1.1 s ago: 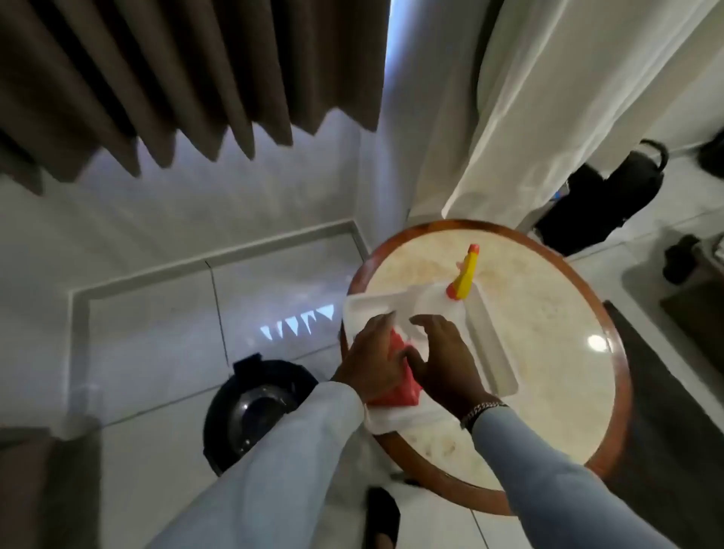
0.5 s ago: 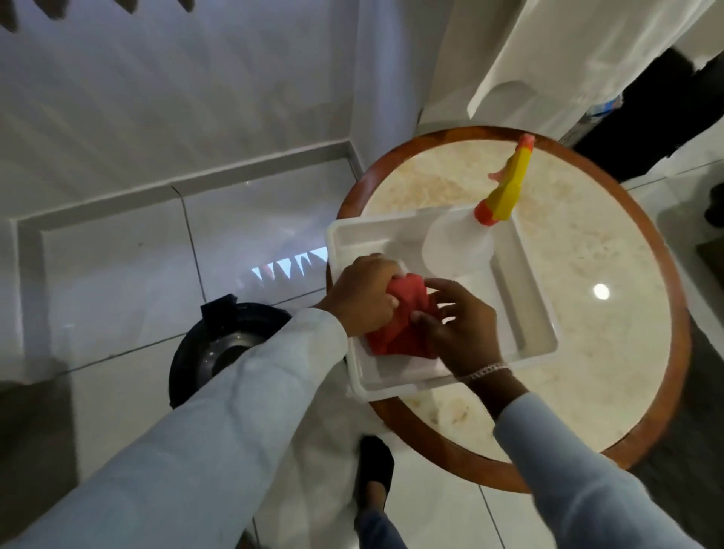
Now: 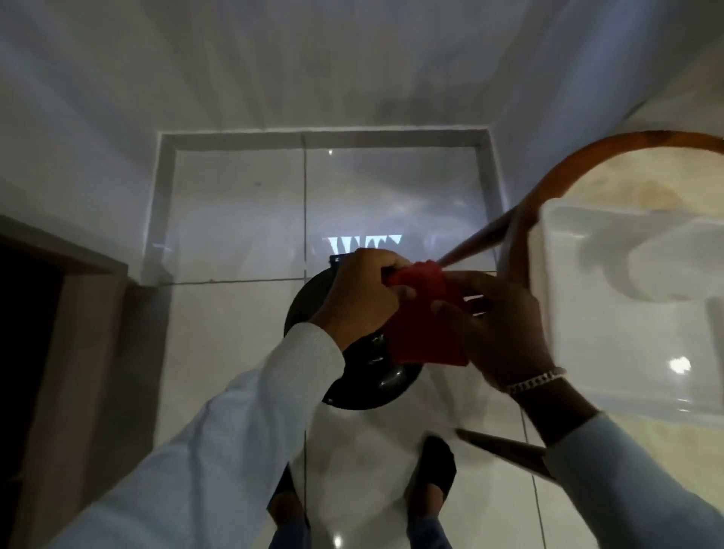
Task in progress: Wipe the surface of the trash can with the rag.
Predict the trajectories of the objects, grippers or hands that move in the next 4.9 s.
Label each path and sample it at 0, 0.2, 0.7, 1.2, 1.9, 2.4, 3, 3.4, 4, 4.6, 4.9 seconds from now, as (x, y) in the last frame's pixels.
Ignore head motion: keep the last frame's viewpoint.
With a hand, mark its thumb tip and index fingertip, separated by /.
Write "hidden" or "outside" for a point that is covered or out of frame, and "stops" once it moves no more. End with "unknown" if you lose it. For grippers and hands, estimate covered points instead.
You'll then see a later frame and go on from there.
red rag: (424, 316) (374, 322) (361, 319) (360, 301) (376, 296) (354, 307) (384, 309) (381, 310) (347, 329) (327, 318) (338, 335)
left hand: (415, 289)/(418, 268) (365, 296)/(368, 275) (303, 325)/(299, 300) (311, 322)/(309, 297) (314, 320)/(312, 296) (314, 320)/(311, 296) (314, 321)/(312, 295) (315, 321)/(313, 295) (378, 350)/(366, 313) (347, 331)/(343, 300) (348, 353)/(343, 323)
right hand: (434, 303)/(439, 275) (383, 310)/(390, 295) (339, 336)/(348, 301) (342, 309)/(346, 286) (360, 298)/(371, 276) (333, 319)/(338, 294) (366, 315)/(375, 293) (361, 318)/(366, 294) (383, 306)/(386, 286) stops

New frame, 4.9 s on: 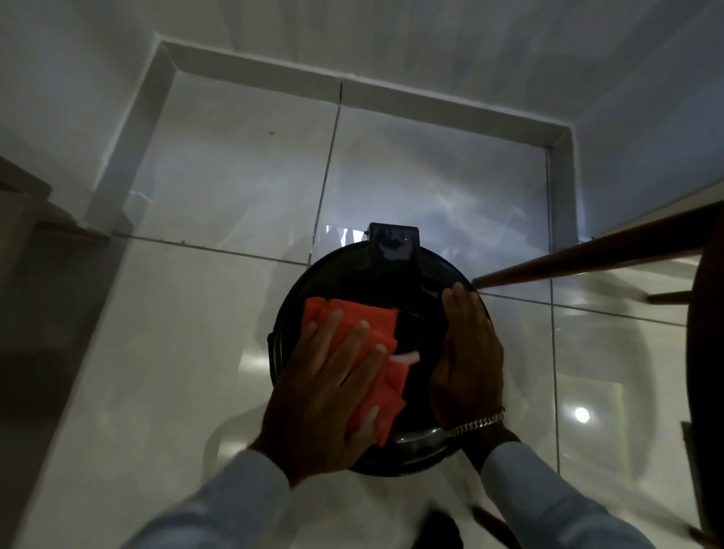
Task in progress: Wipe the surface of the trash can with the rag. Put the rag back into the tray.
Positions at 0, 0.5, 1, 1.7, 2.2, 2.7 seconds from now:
red rag: (358, 360) (386, 383) (378, 378) (431, 394) (362, 430) (526, 395)
left hand: (371, 396)/(372, 343) (403, 415)/(397, 351) (392, 301)/(412, 262) (379, 302)/(411, 269) (376, 307)/(410, 270) (489, 343)/(501, 322)
right hand: (435, 329)/(448, 296) (448, 332)/(448, 295) (322, 423)/(351, 359) (390, 433)/(409, 393) (365, 489)/(343, 443) (514, 426)/(543, 365)

